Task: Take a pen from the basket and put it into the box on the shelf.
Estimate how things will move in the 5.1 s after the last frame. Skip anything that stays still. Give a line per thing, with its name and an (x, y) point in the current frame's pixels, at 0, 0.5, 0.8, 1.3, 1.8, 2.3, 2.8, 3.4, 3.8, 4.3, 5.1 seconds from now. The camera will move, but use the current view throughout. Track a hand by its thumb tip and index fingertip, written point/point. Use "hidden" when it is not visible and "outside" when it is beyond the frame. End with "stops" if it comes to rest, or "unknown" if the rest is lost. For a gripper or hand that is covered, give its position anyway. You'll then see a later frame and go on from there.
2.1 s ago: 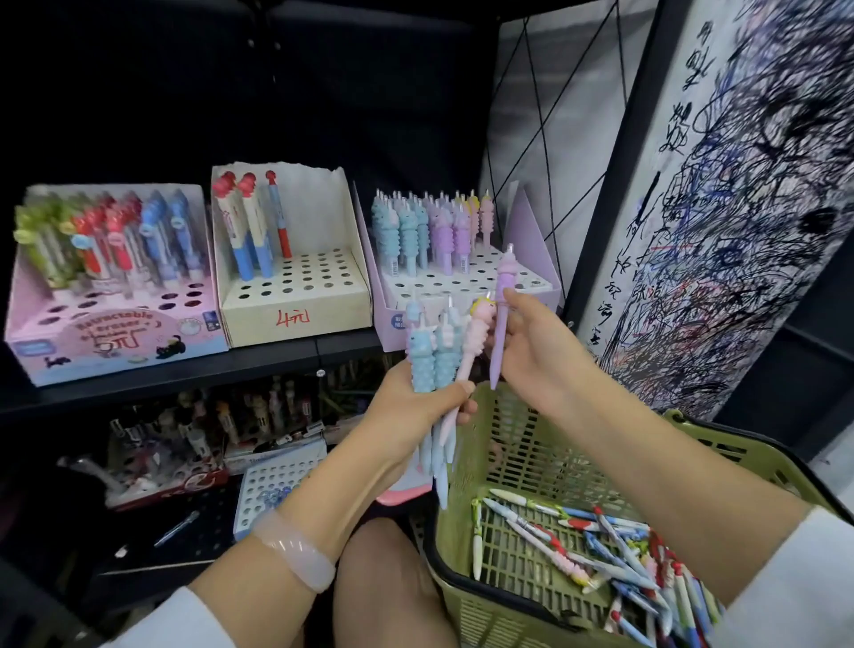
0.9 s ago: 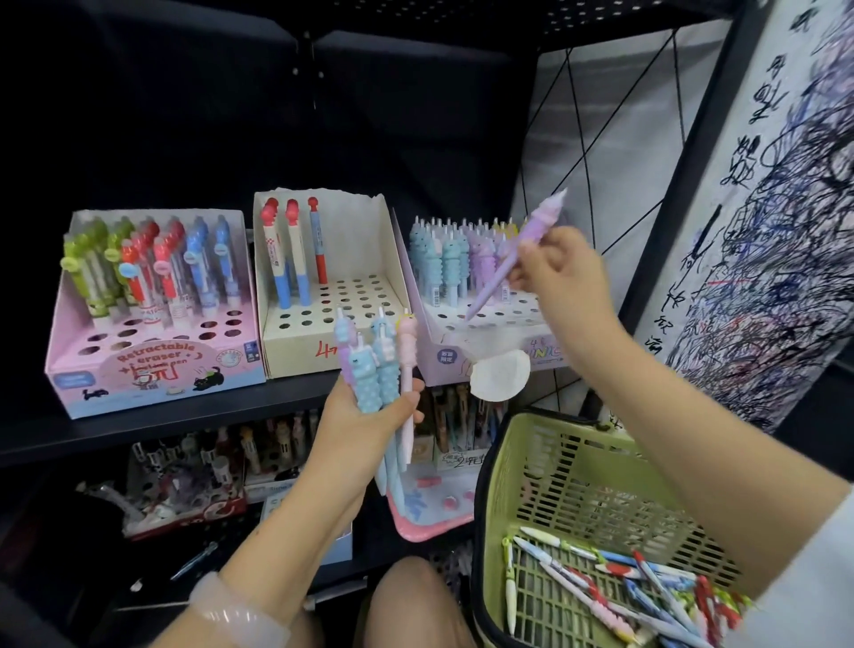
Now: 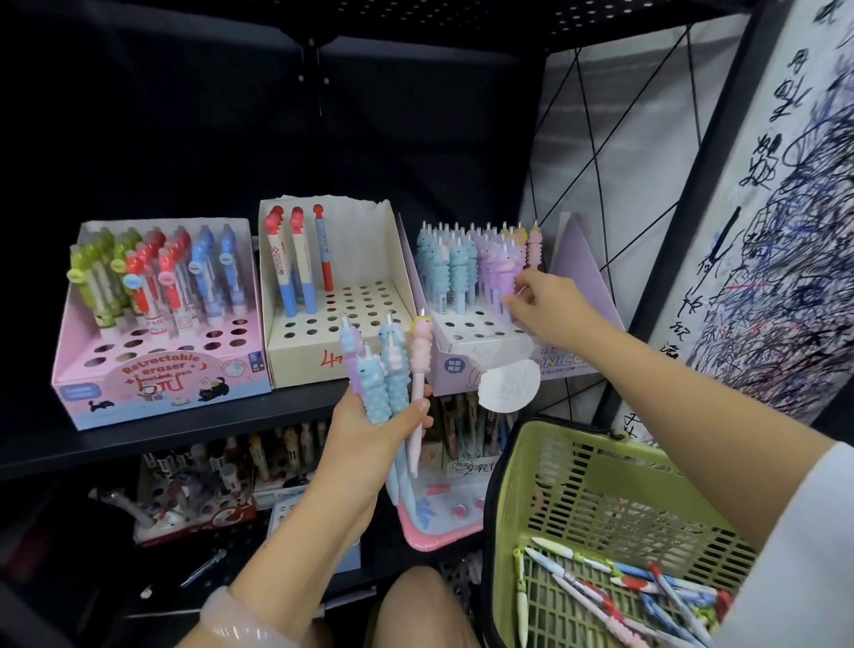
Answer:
bunch of pastel unicorn pens: (387, 394) (406, 381) (424, 347) (431, 319) (425, 321) (420, 332) (390, 347) (385, 355) (378, 357) (371, 352) (360, 367)
pink unicorn pen: (419, 387) (444, 369) (560, 242) (541, 237) (528, 252) hidden hidden hidden hidden hidden hidden
blue unicorn pen: hidden hidden (450, 329) (460, 307) (453, 308) (457, 299) (495, 246) (485, 260) (475, 269) (476, 264) hidden
blue unicorn pen: hidden hidden hidden hidden hidden hidden hidden hidden (397, 390) (407, 388) (450, 275)
left hand: (421, 400)/(413, 371) (445, 373)/(444, 354) (454, 321)/(451, 311) (461, 303)/(456, 295) (454, 309)/(453, 302) (453, 310)/(454, 301) (421, 317)/(420, 318) (416, 323)/(419, 324) (406, 321)/(414, 330) (393, 314)/(399, 301) (384, 333)/(383, 327)
right hand: (508, 299)/(513, 295) (442, 315)/(432, 322) (581, 198)/(574, 211) (548, 211)/(548, 205) (526, 254)/(533, 260) (446, 246)/(450, 250) (501, 210)/(505, 209) (485, 228)/(493, 219) (468, 241)/(468, 224) (398, 319)/(396, 325) (443, 259)/(452, 241)

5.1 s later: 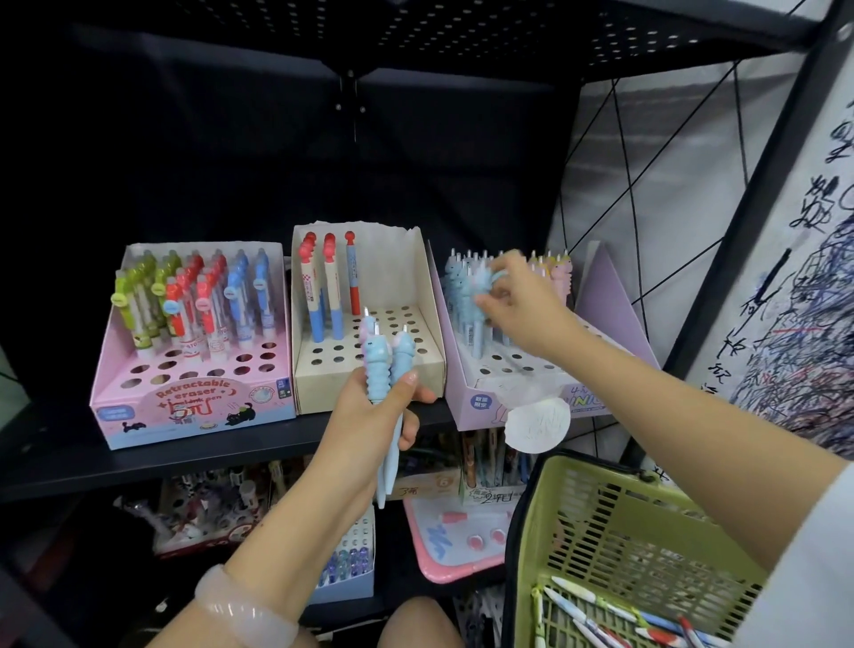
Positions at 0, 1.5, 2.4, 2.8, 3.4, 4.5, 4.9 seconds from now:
blue unicorn pen: (398, 401) (502, 299) (498, 312) stops
blue unicorn pen: (379, 408) (390, 410) (460, 316) (533, 299) (515, 315) stops
purple unicorn pen: hidden hidden (397, 383) (412, 384) (416, 386) (573, 288) (571, 290)
left hand: (411, 368)/(411, 361) (391, 372)/(416, 366) (398, 362)/(421, 366) (418, 369)/(430, 364) (421, 369)/(438, 365) (458, 374)/(462, 344) (455, 385)/(459, 356)
right hand: (472, 291)/(482, 273) (498, 282)/(505, 282) (486, 267)/(473, 278) (534, 269)/(539, 270) (512, 303)/(518, 279) (585, 257)/(581, 261) (577, 257)/(576, 268)

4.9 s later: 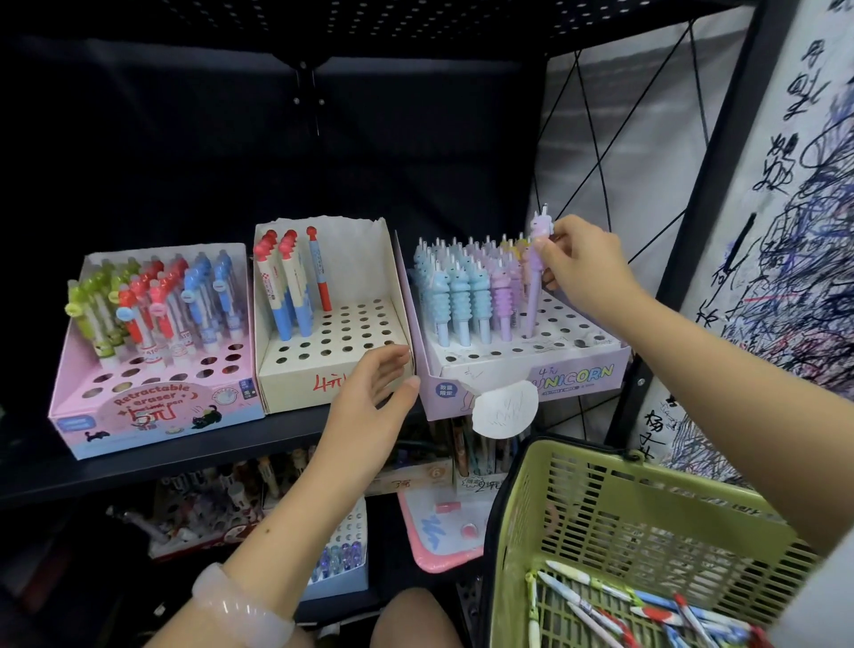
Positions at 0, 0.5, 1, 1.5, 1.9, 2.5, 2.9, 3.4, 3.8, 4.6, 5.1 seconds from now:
purple unicorn pen: (536, 271) (524, 296) stops
bunch of assorted pens: hidden hidden hidden hidden hidden outside outside outside (557, 520) (352, 489) (250, 446)
green ball-top pen: hidden hidden hidden hidden hidden hidden hidden hidden (580, 540) (395, 404) (322, 358)
pink unicorn pen: hidden hidden hidden hidden hidden hidden hidden hidden (555, 452) (368, 398) (266, 343)
red and blue ball-top pen: hidden hidden hidden hidden hidden hidden hidden hidden (563, 516) (366, 477) (253, 412)
blue unicorn pen: hidden hidden hidden hidden hidden hidden hidden hidden (538, 508) (332, 446) (219, 410)
left hand: (417, 375)/(417, 345) (417, 377)/(416, 343) (437, 487)/(439, 444) (576, 583)/(579, 528) (552, 581)/(556, 539) (539, 560)/(547, 534) (525, 542)/(536, 531) (542, 564)/(551, 551) (589, 546)/(579, 504) (392, 486)/(381, 503) (283, 444)/(287, 462)
right hand: (540, 237)/(541, 248) (519, 280)/(529, 288) (549, 376)/(530, 369) outside/(610, 629) outside outside outside outside (526, 467)/(524, 470) (368, 394)/(339, 399) (331, 307)/(314, 319)

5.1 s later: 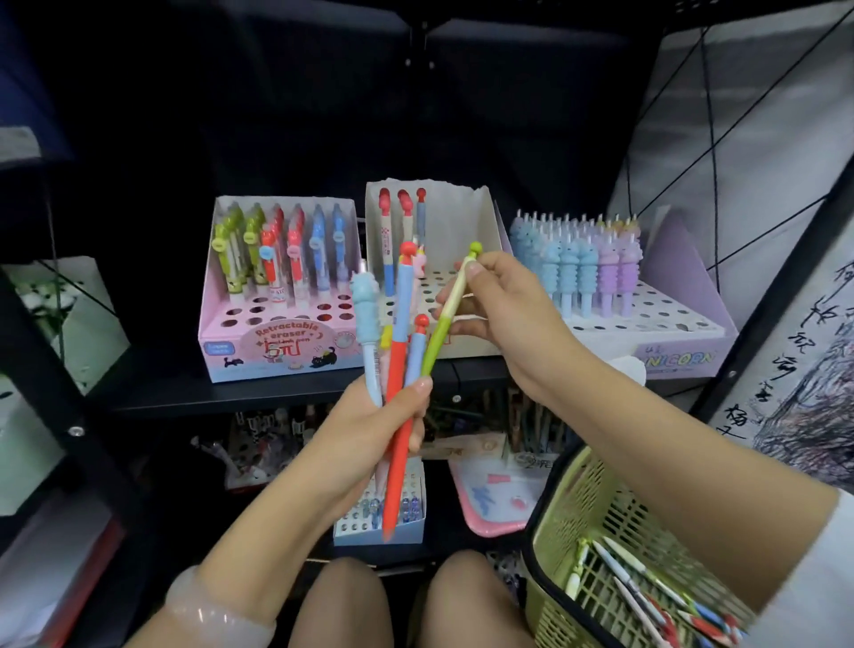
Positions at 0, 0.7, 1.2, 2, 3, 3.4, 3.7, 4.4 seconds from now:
bunch of assorted pens: (395, 381) (334, 315) (342, 303) (407, 316) (526, 283) (524, 287) (509, 290) (413, 292)
green ball-top pen: (450, 310) (469, 212) (454, 230) (456, 218) stops
pink unicorn pen: (416, 287) (343, 245) (351, 235) (478, 210) (663, 224) (647, 239) stops
red and blue ball-top pen: hidden hidden hidden (421, 368) (535, 329) (534, 332) (520, 335) (505, 206)
red and blue ball-top pen: (406, 421) (352, 358) (359, 345) (416, 353) (542, 315) (540, 320) (526, 322) (438, 329)
red and blue ball-top pen: (399, 350) (326, 283) (331, 273) (407, 280) (523, 247) (520, 252) (504, 255) (404, 256)
blue unicorn pen: (370, 345) (307, 289) (315, 276) (389, 283) (508, 247) (506, 252) (491, 253) (388, 262)
left hand: (429, 381)/(423, 400) (368, 311)/(369, 324) (375, 300)/(385, 308) (439, 308)/(453, 315) (559, 270)/(568, 283) (557, 274)/(566, 283) (538, 277)/(546, 278) (445, 279)/(451, 283)
right hand: (467, 262)/(452, 272) (477, 164)/(489, 164) (451, 193)/(463, 181) (500, 162)/(485, 176) (675, 190)/(674, 189) (650, 212)/(650, 214) (667, 221)/(670, 214) (538, 140)/(537, 160)

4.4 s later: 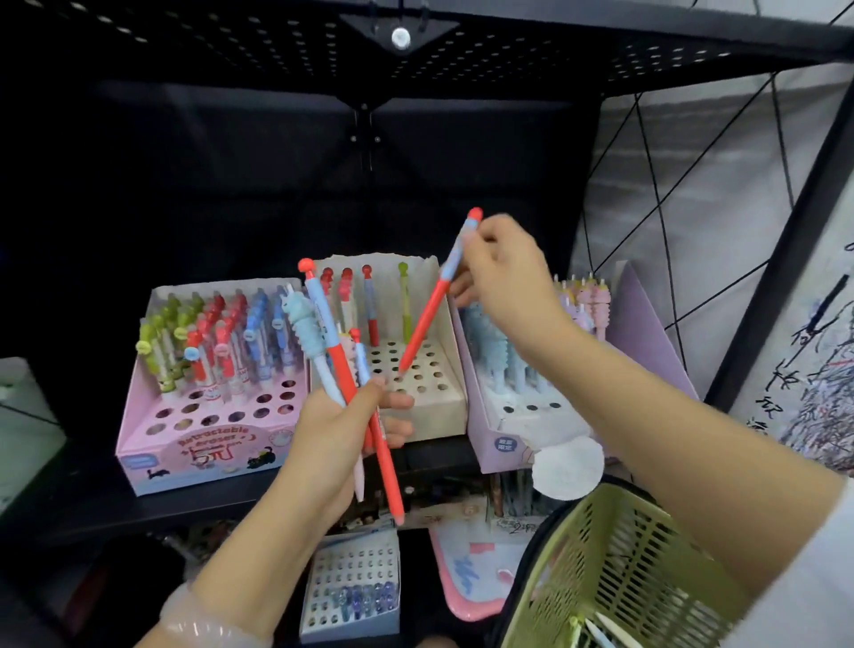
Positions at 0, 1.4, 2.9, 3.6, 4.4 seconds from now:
bunch of assorted pens: (347, 387) (288, 389) (293, 378) (309, 382) (302, 387)
red and blue ball-top pen: (440, 290) (386, 304) stops
red and blue ball-top pen: (376, 425) (329, 427) (371, 312) stops
red and blue ball-top pen: (336, 350) (283, 351) (318, 350) (415, 280) (387, 311)
pink unicorn pen: hidden hidden (297, 417) (317, 418) (311, 402)
blue unicorn pen: (318, 358) (259, 357) (269, 361) (299, 359) (293, 365)
left hand: (381, 371)/(389, 373) (328, 370)/(336, 380) (324, 374)/(324, 387) (331, 363)/(340, 363) (318, 371)/(336, 369)
right hand: (465, 226)/(464, 248) (354, 280)/(355, 296) (365, 274)/(363, 283) (412, 262)/(415, 271) (386, 292)/(387, 300)

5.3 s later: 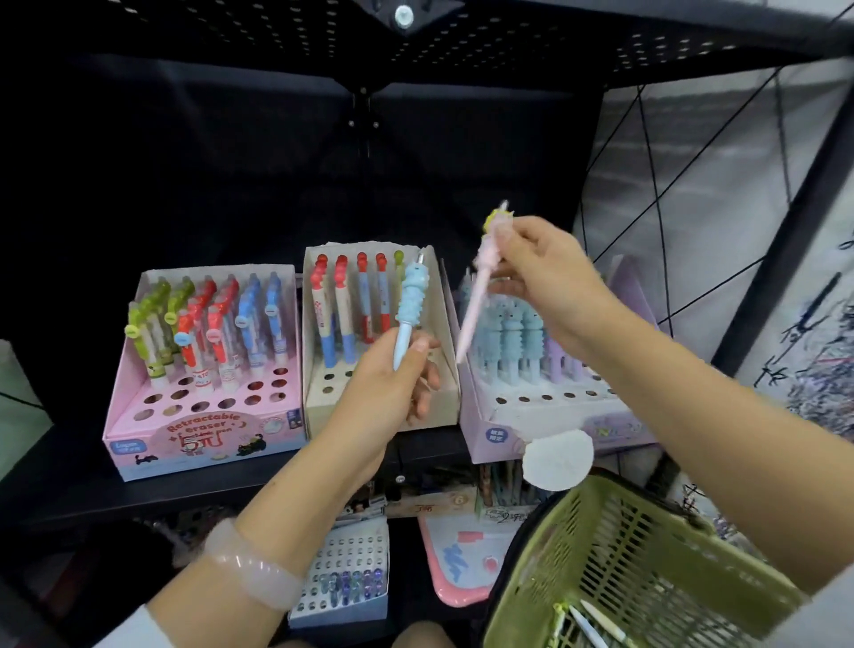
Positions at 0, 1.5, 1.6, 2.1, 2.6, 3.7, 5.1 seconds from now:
pink unicorn pen: (480, 283) (598, 312) stops
blue unicorn pen: (407, 323) (495, 340) (501, 340) (524, 324) (517, 335) (489, 341) (489, 341)
small bunch of pink and white pens: hidden hidden hidden hidden hidden outside (660, 615)
left hand: (421, 336)/(443, 343) (507, 340)/(523, 345) (512, 339)/(529, 343) (469, 366)/(484, 343) (483, 385)/(496, 361) (599, 602)/(603, 602) (616, 622)/(594, 585)
right hand: (494, 223)/(481, 234) (590, 251)/(579, 257) (538, 260)/(530, 269) (536, 280)/(540, 277) (522, 297)/(526, 294) outside/(620, 644) (623, 633)/(622, 625)

